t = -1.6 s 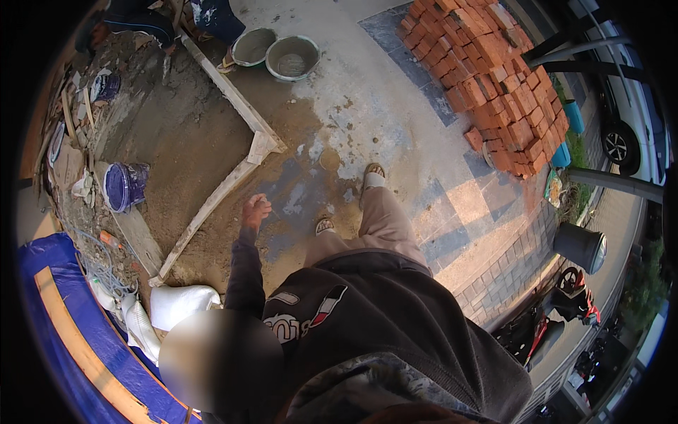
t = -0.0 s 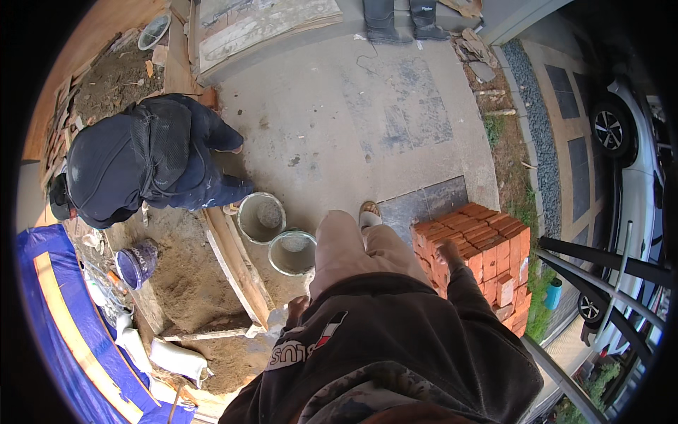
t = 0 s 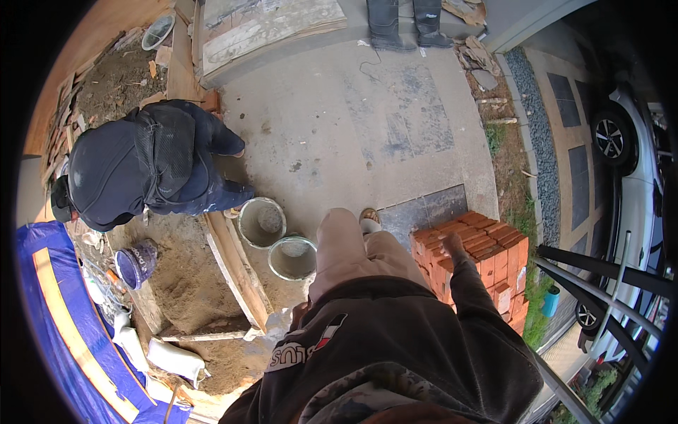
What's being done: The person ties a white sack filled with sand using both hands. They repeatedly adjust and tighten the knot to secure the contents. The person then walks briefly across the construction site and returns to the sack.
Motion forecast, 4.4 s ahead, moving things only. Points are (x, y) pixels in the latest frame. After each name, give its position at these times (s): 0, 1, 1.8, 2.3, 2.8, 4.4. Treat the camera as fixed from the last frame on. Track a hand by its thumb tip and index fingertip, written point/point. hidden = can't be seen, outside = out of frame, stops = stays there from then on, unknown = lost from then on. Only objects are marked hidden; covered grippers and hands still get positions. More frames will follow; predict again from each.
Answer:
left hand: (308, 301)/(307, 301) (285, 137)/(287, 142) (243, 48)/(247, 52) (193, 34)/(197, 37) outside unknown
right hand: (442, 239)/(437, 237) (417, 111)/(412, 111) outside outside outside unknown

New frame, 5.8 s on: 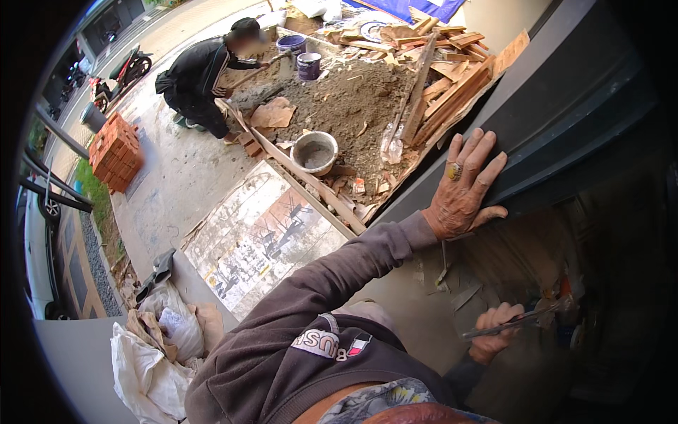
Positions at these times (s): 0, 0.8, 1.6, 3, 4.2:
metal pincers: (519, 321) (286, 214) (253, 184) hidden (174, 120)
left hand: (509, 217)/(506, 155) (212, 333)/(209, 334) (247, 317)/(252, 317) (166, 253)/(171, 256) (127, 186)/(129, 189)
right hand: (510, 324)/(505, 323) (287, 217)/(276, 184) (259, 186)/(256, 185) (223, 172)/(225, 174) (172, 120)/(175, 121)

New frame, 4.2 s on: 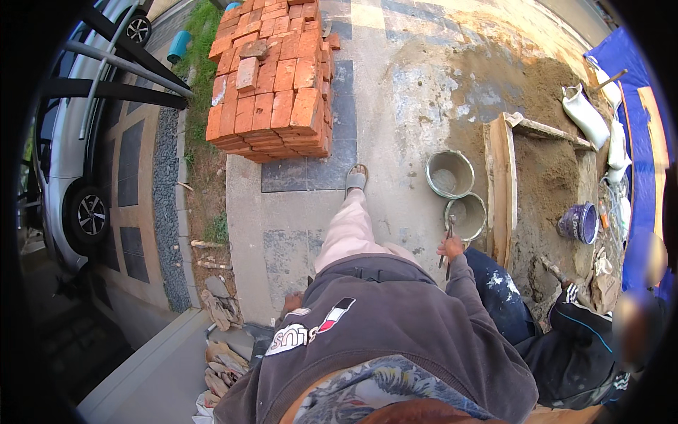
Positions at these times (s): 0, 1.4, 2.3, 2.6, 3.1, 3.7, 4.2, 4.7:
metal pincers: (448, 238) (485, 120) (542, 114) (538, 107) (555, 101) (573, 95) (554, 74) (546, 70)
left hand: (302, 291)/(302, 290) (373, 28)/(371, 31) (481, 22)/(477, 25) (495, 12)/(491, 14) (538, 22)/(535, 23) (559, 61)/(557, 63) (561, 77)/(557, 77) (559, 92)/(555, 92)
right hand: (448, 238)/(447, 234) (483, 113)/(482, 118) (542, 110)/(539, 112) (538, 102)/(535, 104) (502, 86)/(497, 87) (574, 95)/(570, 94) (555, 74)/(554, 73) (546, 69)/(546, 68)

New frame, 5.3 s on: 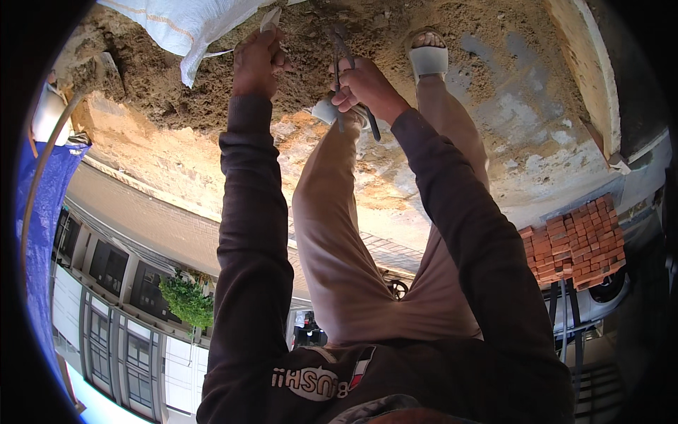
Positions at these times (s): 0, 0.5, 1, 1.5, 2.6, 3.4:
metal pincers: (347, 76) (300, 59) (305, 42) (295, 30) (311, 47) (306, 75)
white woven sack of sand: (191, 21) outside outside (175, 2) (178, 15) (182, 48)
left hand: (272, 26)/(282, 35) (230, 8)/(237, 16) (234, 15)/(238, 26) (225, 13)/(233, 19) (226, 13)/(230, 21) (294, 153)/(290, 154)
right hand: (343, 79)/(334, 74) (295, 61)/(295, 62) (303, 51)/(309, 54) (302, 44)/(307, 46) (292, 47)/(302, 54) (286, 52)/(288, 56)

